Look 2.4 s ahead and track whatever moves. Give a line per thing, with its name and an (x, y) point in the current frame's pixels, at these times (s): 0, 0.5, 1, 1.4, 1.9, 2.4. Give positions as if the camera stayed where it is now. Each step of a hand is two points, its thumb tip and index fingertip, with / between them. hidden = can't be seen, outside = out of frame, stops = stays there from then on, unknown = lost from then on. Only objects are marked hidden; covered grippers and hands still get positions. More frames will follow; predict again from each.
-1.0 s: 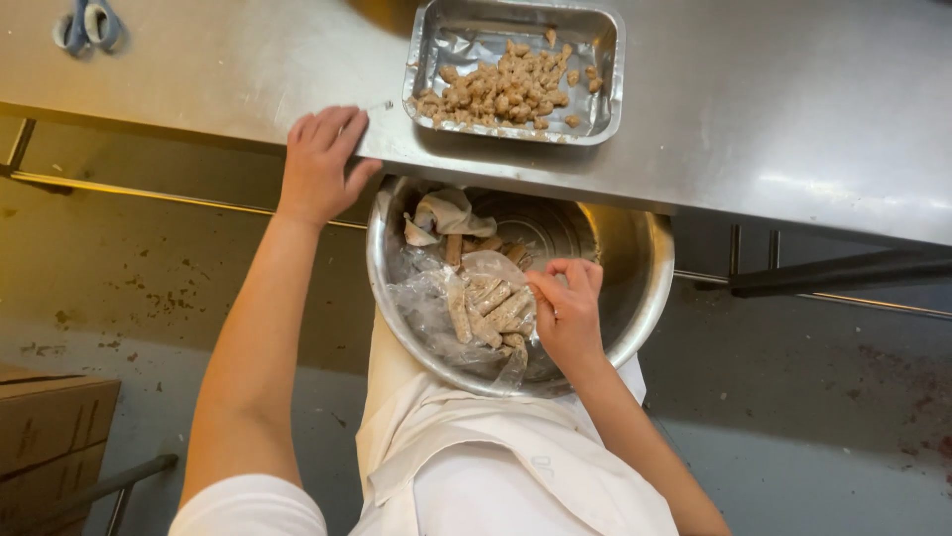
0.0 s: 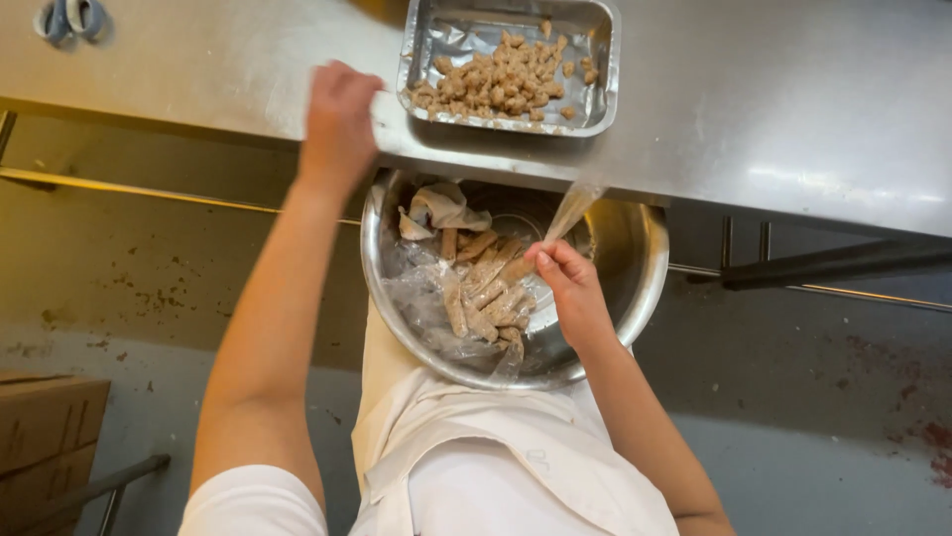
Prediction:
sausage piece in clear casing: (519, 268) (509, 279) (508, 293) (518, 306) stops
left hand: (376, 112)/(387, 114) (517, 258)/(518, 253) (505, 269)/(506, 286) (517, 287)/(517, 281) (506, 302)/(508, 292) (504, 261)/(511, 262)
right hand: (538, 257)/(527, 263) (525, 271)/(522, 274) (526, 286)/(526, 281) (525, 286)/(523, 281) (509, 296)/(515, 288) (522, 288)/(511, 292)

